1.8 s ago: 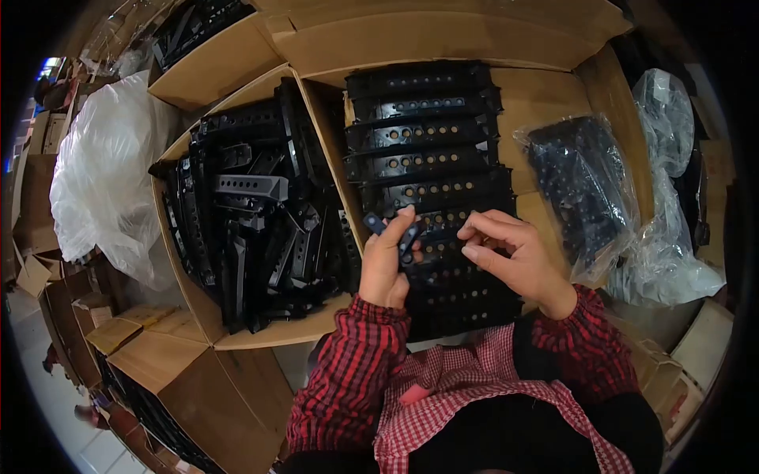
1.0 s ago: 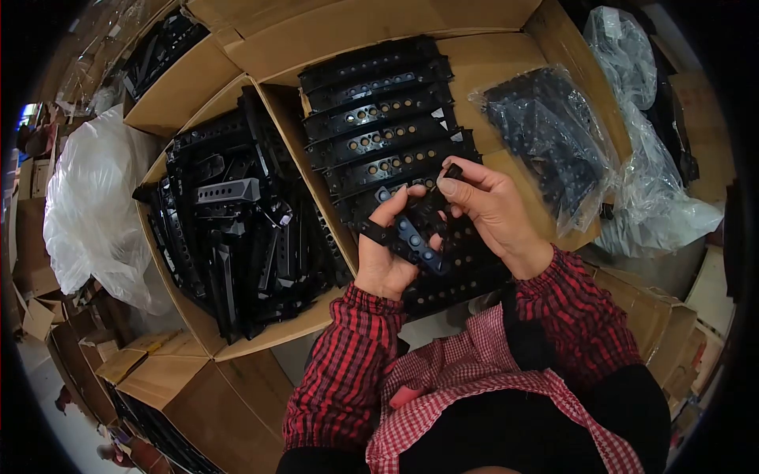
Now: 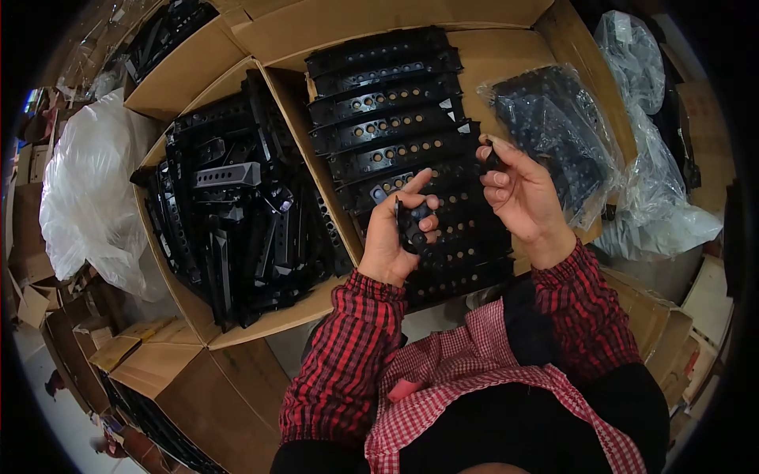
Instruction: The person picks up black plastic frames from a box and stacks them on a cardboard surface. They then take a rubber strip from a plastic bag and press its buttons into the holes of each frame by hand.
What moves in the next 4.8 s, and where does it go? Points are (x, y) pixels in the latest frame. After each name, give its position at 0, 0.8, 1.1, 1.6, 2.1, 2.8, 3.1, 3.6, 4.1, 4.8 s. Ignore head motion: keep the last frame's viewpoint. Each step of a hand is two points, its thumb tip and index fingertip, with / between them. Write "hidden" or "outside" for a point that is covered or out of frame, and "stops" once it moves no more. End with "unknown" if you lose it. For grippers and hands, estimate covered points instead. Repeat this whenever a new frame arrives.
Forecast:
black rubber button strip: (465, 171) (463, 173) (461, 170) (421, 161) (377, 102) (376, 102) (376, 103) (387, 99) stops
bunch of black rubber button strips: (412, 225) (412, 224) (410, 220) (369, 178) (336, 104) (336, 100) (336, 99) (384, 189) (382, 194) (394, 184)
left hand: (417, 198)/(426, 177) (422, 198)/(438, 167) (418, 193)/(433, 167) (394, 161)/(398, 159) (354, 97)/(340, 97) (353, 104)/(353, 102) (348, 94)/(347, 89) (382, 157)/(389, 159) (379, 157)/(385, 160) (386, 148)/(398, 150)
right hand: (506, 142)/(487, 138) (506, 144)/(491, 140) (503, 140)/(490, 136) (452, 132)/(445, 127) (399, 91)/(398, 82) (407, 97)/(399, 89) (407, 97)/(397, 88) (420, 81)/(404, 72) (428, 80)/(403, 68) (427, 187)/(416, 160)

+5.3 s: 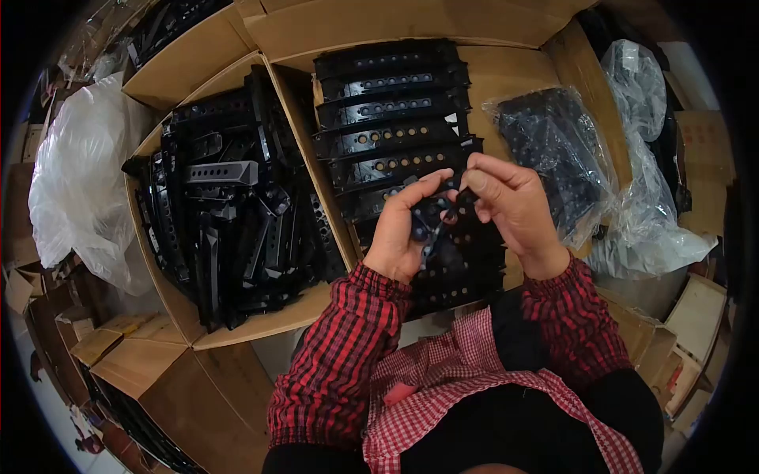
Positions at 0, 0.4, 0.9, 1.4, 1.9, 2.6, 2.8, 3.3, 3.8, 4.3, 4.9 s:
black rubber button strip: (448, 199) (459, 178) (458, 177) (453, 191) (450, 186) (413, 162) (397, 147) (383, 137) (385, 137) (393, 135) (393, 135)
bunch of black rubber button strips: (425, 223) (430, 222) (424, 216) (444, 213) (441, 222) (358, 161) (348, 152) (348, 135) (341, 188) (381, 208) (422, 236)
left hand: (433, 179)/(446, 173) (430, 168)/(446, 171) (430, 170)/(434, 187) (468, 201)/(458, 174) (457, 190)/(455, 170) (388, 146)/(388, 151) (366, 142)/(362, 150) (358, 132)/(347, 132) (367, 168)/(367, 175) (390, 157)/(401, 165) (416, 167)/(445, 171)
right hand: (466, 184)/(455, 180) (496, 157)/(478, 160) (517, 148)/(485, 162) (503, 159)/(461, 166) (510, 178)/(475, 153) (451, 166)/(438, 159) (435, 135)/(428, 136) (412, 123)/(416, 121) (412, 128)/(418, 123) (427, 141)/(410, 126) (455, 187)/(438, 169)

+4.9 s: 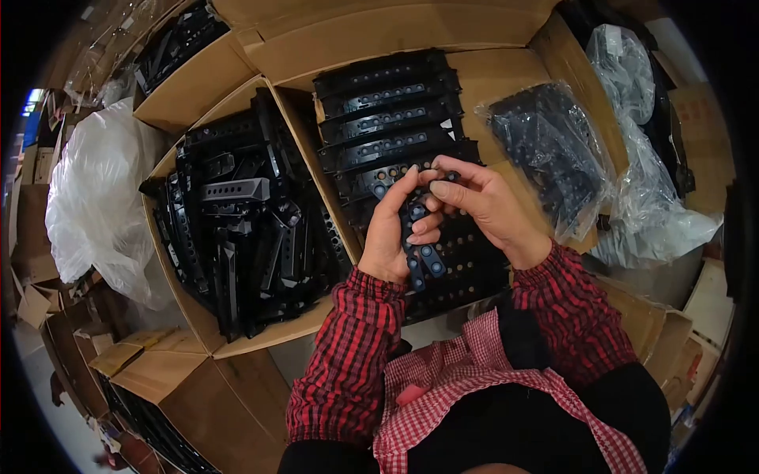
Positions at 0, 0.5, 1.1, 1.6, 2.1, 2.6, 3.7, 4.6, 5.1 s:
black rubber button strip: (434, 196) (522, 170) (495, 186) (458, 200) (465, 191) (489, 161) (411, 167) stops
bunch of black rubber button strips: (416, 235) (428, 242) (413, 218) (438, 240) (433, 254) (429, 254) (364, 177) (369, 174) (390, 216)
left hand: (406, 172)/(433, 174) (425, 193)/(439, 203) (438, 194)/(441, 189) (449, 220)/(450, 197) (441, 239)/(461, 216) (447, 237)/(463, 221) (381, 166)/(368, 174) (382, 167)/(368, 169) (383, 172)/(388, 179)
right hand: (441, 186)/(426, 172) (529, 181)/(525, 170) (525, 189)/(484, 172) (509, 188)/(476, 175) (498, 184)/(467, 165) (526, 151)/(497, 123) (438, 161)/(435, 156) (440, 168)/(429, 158) (429, 240)/(416, 215)

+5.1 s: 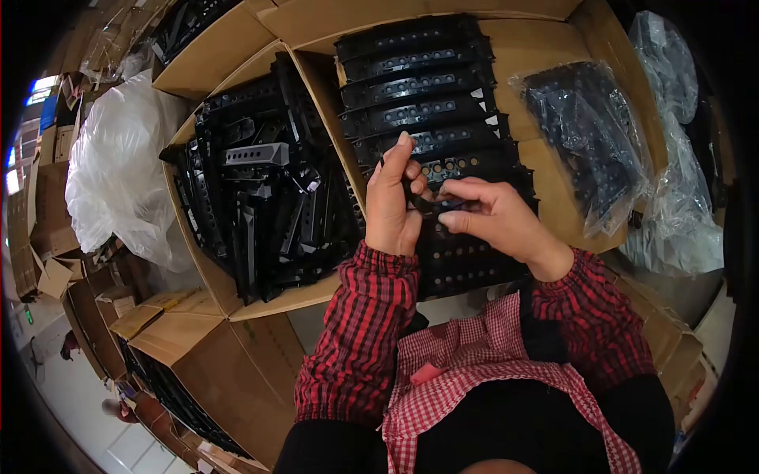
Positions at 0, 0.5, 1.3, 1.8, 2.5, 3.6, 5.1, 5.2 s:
black rubber button strip: (436, 206) (474, 183) (468, 169) (475, 166) (442, 169) (457, 172) stops
bunch of black rubber button strips: (407, 190) (418, 202) (441, 191) (422, 186) (398, 180) (439, 199) (440, 179) (441, 178)
left hand: (401, 141)/(407, 150) (399, 161)/(421, 170) (475, 170)/(469, 164) (456, 175)/(457, 168) (413, 172)/(400, 173) (416, 137)/(465, 167) (476, 187)/(471, 170) (479, 188)/(471, 171)
right hand: (448, 220)/(436, 190) (507, 199)/(491, 163) (497, 172)/(482, 142) (501, 165)/(495, 124) (466, 161)/(467, 155) (481, 175)/(467, 151) (515, 155)/(488, 137) (511, 156)/(486, 143)

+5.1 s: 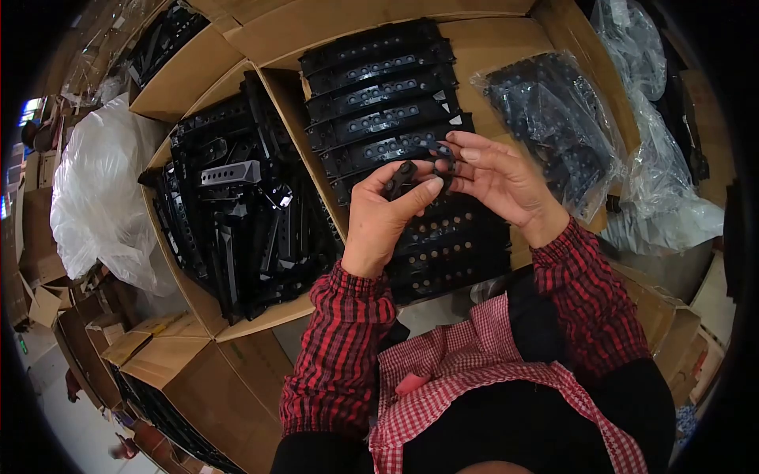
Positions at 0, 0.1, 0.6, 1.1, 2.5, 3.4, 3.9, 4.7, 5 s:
black rubber button strip: (442, 166) (443, 167) (466, 178) (456, 208) (430, 188) (431, 195) stops
bunch of black rubber button strips: (400, 180) (401, 180) (364, 174) (405, 189) (370, 192) (376, 193) (378, 211) (389, 195) (395, 195)
left hand: (436, 185)/(431, 169) (439, 186)/(432, 170) (391, 159)/(397, 158) (430, 183)/(435, 186) (382, 171)/(385, 178) (395, 175)/(388, 186) (343, 161)/(393, 149) (322, 175)/(362, 156) unknown
right hand: (473, 149)/(446, 135) (469, 150)/(445, 141) (459, 157)/(438, 160) (439, 202)/(429, 212) (461, 168)/(455, 179) (465, 181)/(461, 176) (450, 200)/(437, 189) (446, 173)/(425, 193) (454, 172)/(431, 193)

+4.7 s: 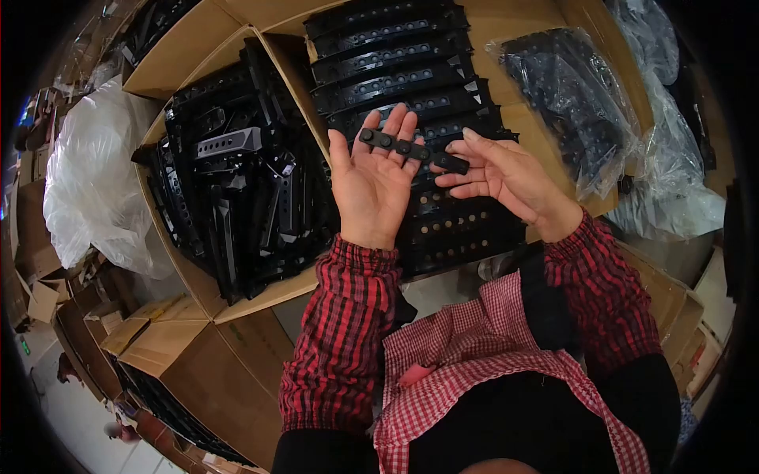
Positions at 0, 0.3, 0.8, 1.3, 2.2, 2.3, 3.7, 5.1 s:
bunch of black rubber button strips: (413, 149) (419, 151) (444, 159) (479, 193) (469, 217) (469, 218) (496, 226) hidden
handful of black rubber button strips: hidden hidden hidden hidden hidden hidden (580, 123) (543, 252)
right hand: (472, 130)/(446, 153) (480, 129)/(453, 154) (487, 146)/(475, 154) (507, 175)/(496, 178) (493, 207)/(477, 199) (494, 205)/(478, 198) (569, 130)/(583, 114) (556, 234)/(547, 268)

